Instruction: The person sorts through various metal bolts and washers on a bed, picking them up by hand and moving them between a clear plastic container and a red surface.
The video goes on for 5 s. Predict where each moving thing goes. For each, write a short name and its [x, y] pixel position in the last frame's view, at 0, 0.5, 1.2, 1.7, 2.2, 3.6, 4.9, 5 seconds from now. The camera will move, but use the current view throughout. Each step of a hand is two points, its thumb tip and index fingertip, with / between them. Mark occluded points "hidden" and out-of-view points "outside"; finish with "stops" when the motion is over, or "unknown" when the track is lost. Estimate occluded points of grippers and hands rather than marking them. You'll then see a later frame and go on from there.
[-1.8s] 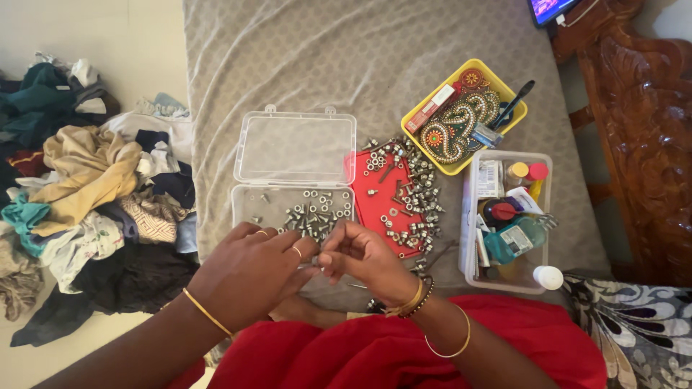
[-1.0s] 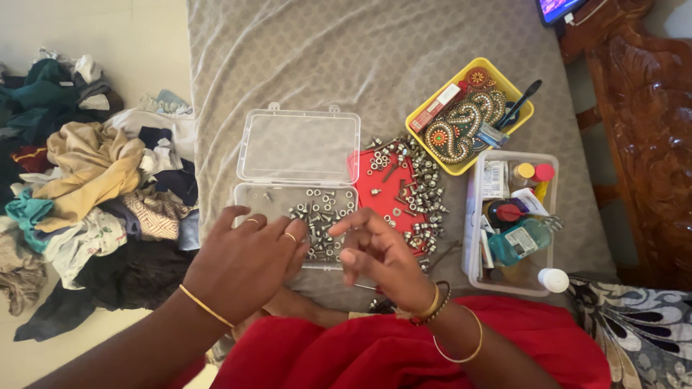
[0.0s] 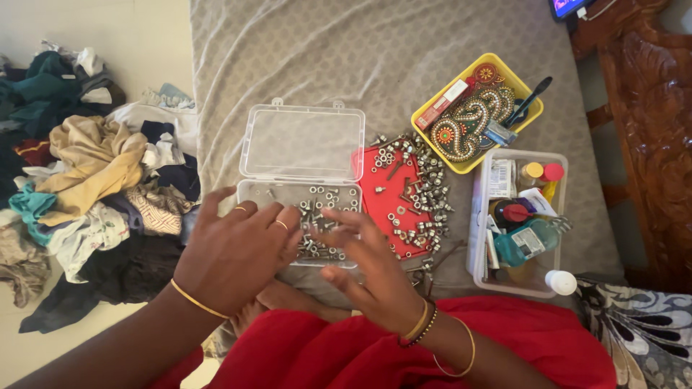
left hand: [296, 232]/[284, 225] [300, 233]/[283, 220] [298, 248]/[287, 225] [327, 267]/[321, 247] [322, 258]/[310, 244] [305, 233]/[289, 223] [331, 250]/[325, 235] [331, 249]/[326, 234]
right hand: [323, 273]/[317, 239] [358, 219]/[361, 191] [391, 215]/[398, 208] [343, 246]/[345, 241] [341, 253]/[346, 238] [378, 200]/[373, 202] [344, 242]/[350, 226] [341, 245]/[350, 227]

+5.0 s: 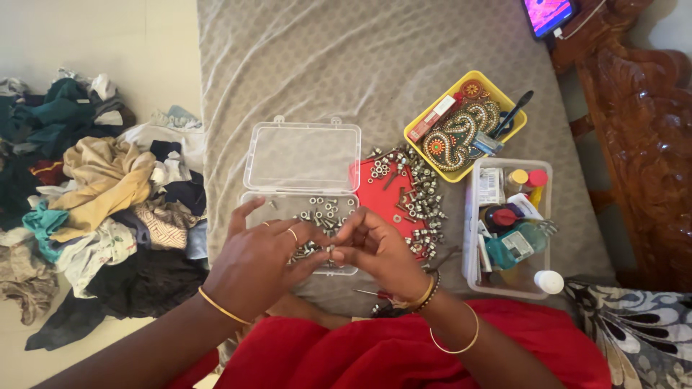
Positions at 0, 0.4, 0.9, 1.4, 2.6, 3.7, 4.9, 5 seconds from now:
steel bolt with nut: [330, 251] [317, 238] [309, 234] [302, 235] hidden hidden hidden hidden
left hand: [326, 258]/[321, 245] [316, 248]/[311, 236] [309, 246]/[299, 237] [303, 247]/[291, 238] [296, 247]/[302, 223] [317, 264]/[312, 245] [309, 255]/[301, 245] [309, 252]/[299, 243]
right hand: [337, 255]/[345, 238] [332, 264]/[331, 245] [333, 263]/[344, 249] [330, 261]/[347, 252] [424, 193]/[424, 189] [338, 244]/[339, 234] [337, 259]/[330, 221] [329, 269]/[323, 224]

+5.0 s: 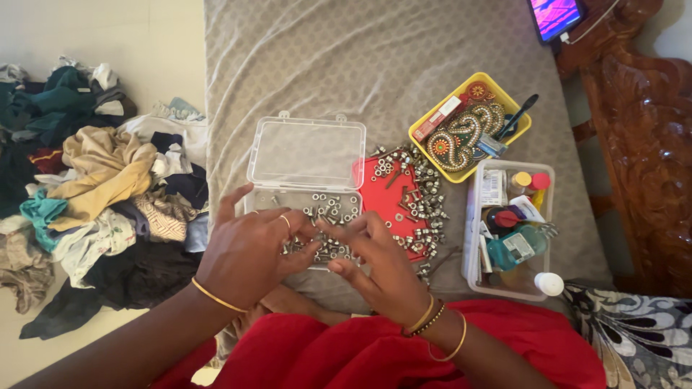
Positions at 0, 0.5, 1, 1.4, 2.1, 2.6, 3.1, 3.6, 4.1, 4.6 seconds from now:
steel bolt with nut: hidden hidden hidden hidden [349, 242] [338, 256] [336, 256] [325, 249] stops
left hand: [314, 248]/[304, 238] [306, 245]/[297, 239] [306, 242]/[296, 232] [308, 244]/[305, 225] [336, 273]/[342, 248] [331, 264]/[332, 253] [328, 262]/[321, 254] [322, 253]/[314, 248] [319, 255]/[310, 250] [319, 255]/[310, 252]
right hand: [334, 264]/[329, 221] [329, 268]/[326, 221] [381, 211]/[381, 195] [396, 231]/[396, 224] [354, 249]/[351, 220] [346, 251]/[338, 228] [340, 268]/[338, 236] [338, 269]/[352, 254] [339, 273]/[343, 245] [339, 275]/[337, 229]

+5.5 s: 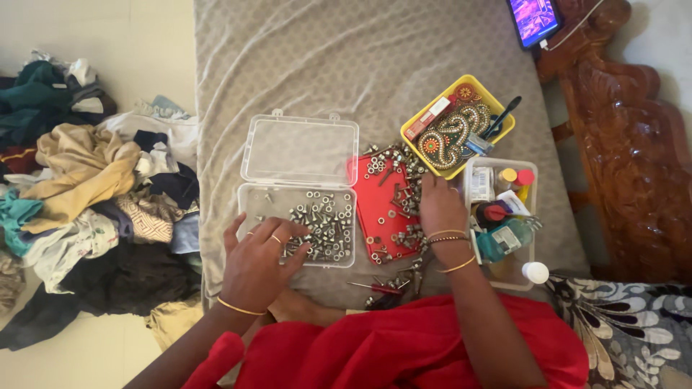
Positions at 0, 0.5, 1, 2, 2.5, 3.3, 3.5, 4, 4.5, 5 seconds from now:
steel bolt with nut: hidden hidden [329, 254] [315, 246] [310, 244] hidden hidden hidden hidden hidden
steel bolt with nut: hidden hidden hidden hidden hidden hidden hidden [384, 224] [357, 237] [319, 264]
left hand: [306, 247]/[304, 234] [319, 256]/[316, 240] [321, 262]/[316, 254] [310, 255]/[304, 248] [307, 250]/[301, 243] [307, 250]/[307, 238] [312, 252]/[311, 240] [315, 280]/[317, 264] [317, 281]/[314, 258] [312, 271]/[311, 250]
right hand: [428, 191]/[429, 184] [341, 246]/[336, 235] [332, 263]/[332, 244] [323, 269]/[321, 228] [330, 258]/[332, 231] [415, 221]/[415, 203] [410, 219]/[412, 208] [391, 227]/[391, 215] [365, 223]/[353, 215] [314, 257]/[321, 244]

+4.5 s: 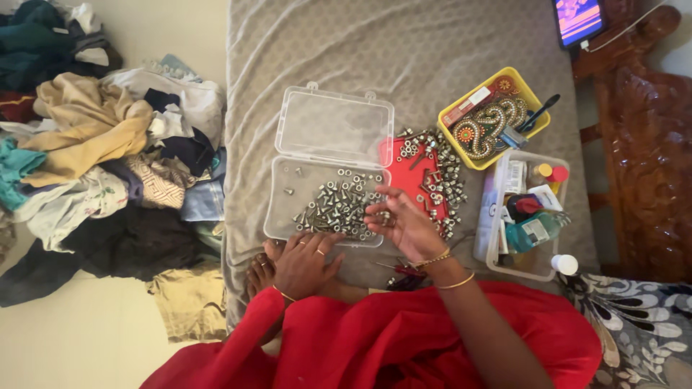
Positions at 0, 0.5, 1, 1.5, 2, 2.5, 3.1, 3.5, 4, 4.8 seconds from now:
steel bolt with nut: [383, 217] [342, 241] [337, 240] [337, 239] [337, 243] [340, 242] [339, 239] [334, 238] hidden hidden
left hand: [340, 257]/[339, 234] [335, 247]/[334, 227] [332, 249]/[329, 235] [330, 249]/[327, 238] [331, 249]/[327, 240] [331, 250]/[328, 241] [331, 250]/[328, 241] [329, 246]/[325, 238] [329, 246]/[321, 243] [331, 247]/[326, 240]
right hand: [392, 203]/[379, 195] [339, 233]/[346, 221] [342, 234]/[342, 233] [344, 243]/[345, 228] [346, 238]/[350, 229] [346, 252]/[350, 230] [343, 250]/[350, 219] [350, 244]/[344, 214] [379, 203]/[386, 202] [434, 203]/[444, 193]

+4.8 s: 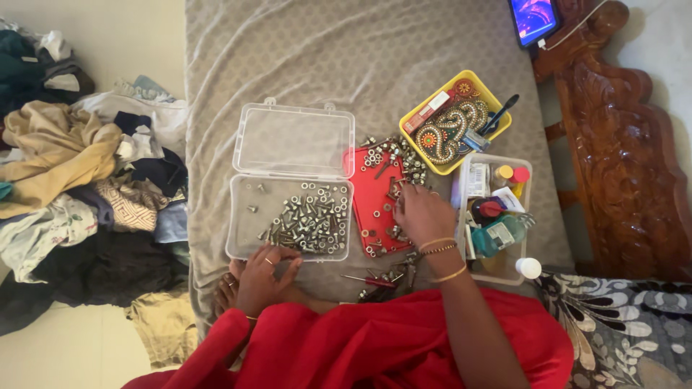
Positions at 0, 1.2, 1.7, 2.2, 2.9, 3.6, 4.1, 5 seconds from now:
steel bolt with nut: hidden [300, 260] [291, 259] [295, 253] [289, 250] hidden hidden hidden
left hand: [298, 263]/[293, 255] [296, 268]/[294, 257] [287, 267]/[283, 256] [289, 261]/[282, 252] [287, 258]/[278, 251] [289, 260]/[279, 246] [292, 265]/[286, 253] [290, 268]/[286, 254]
right hand: [401, 211]/[410, 201] [306, 268]/[308, 257] [298, 268]/[299, 250] [313, 270]/[305, 260] [310, 262]/[296, 239] [384, 193]/[379, 188] [399, 194]/[398, 190] [297, 259]/[300, 250]

